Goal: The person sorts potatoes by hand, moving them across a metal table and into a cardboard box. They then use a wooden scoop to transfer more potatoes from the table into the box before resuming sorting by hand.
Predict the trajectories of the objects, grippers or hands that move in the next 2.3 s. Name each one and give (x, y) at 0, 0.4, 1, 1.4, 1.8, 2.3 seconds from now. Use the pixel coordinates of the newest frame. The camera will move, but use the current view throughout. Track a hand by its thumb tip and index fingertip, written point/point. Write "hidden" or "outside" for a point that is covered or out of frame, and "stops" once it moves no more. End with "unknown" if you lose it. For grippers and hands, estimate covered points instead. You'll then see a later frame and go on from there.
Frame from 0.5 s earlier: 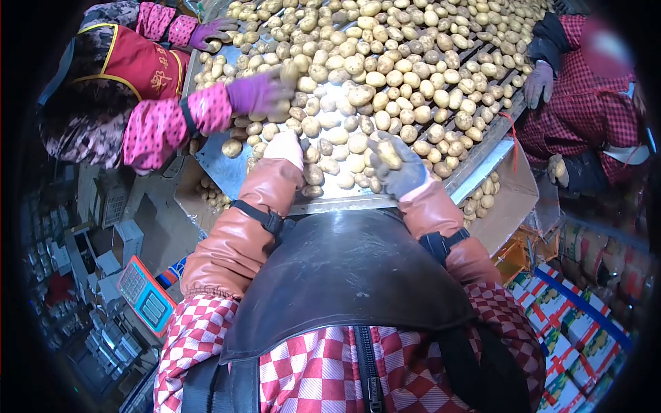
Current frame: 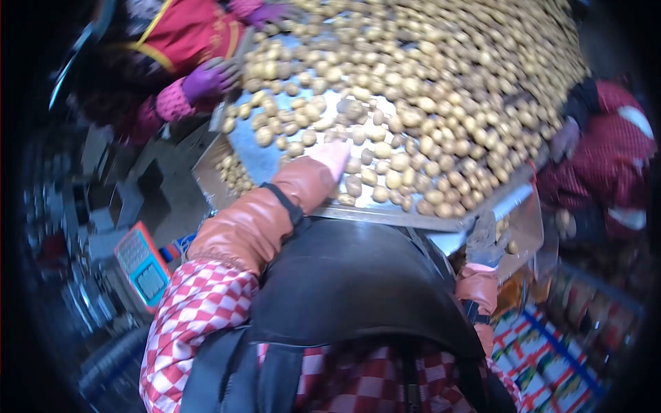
left hand: (344, 159)/(350, 147) (278, 155)/(278, 156) (345, 144)/(348, 139) (351, 123)/(349, 118) (228, 188)/(235, 188) (328, 157)/(321, 134)
right hand: (511, 235)/(497, 214) (415, 161)/(405, 155) (448, 146)/(443, 138) (459, 173)/(453, 162) (393, 142)/(390, 126) (390, 139)/(383, 128)

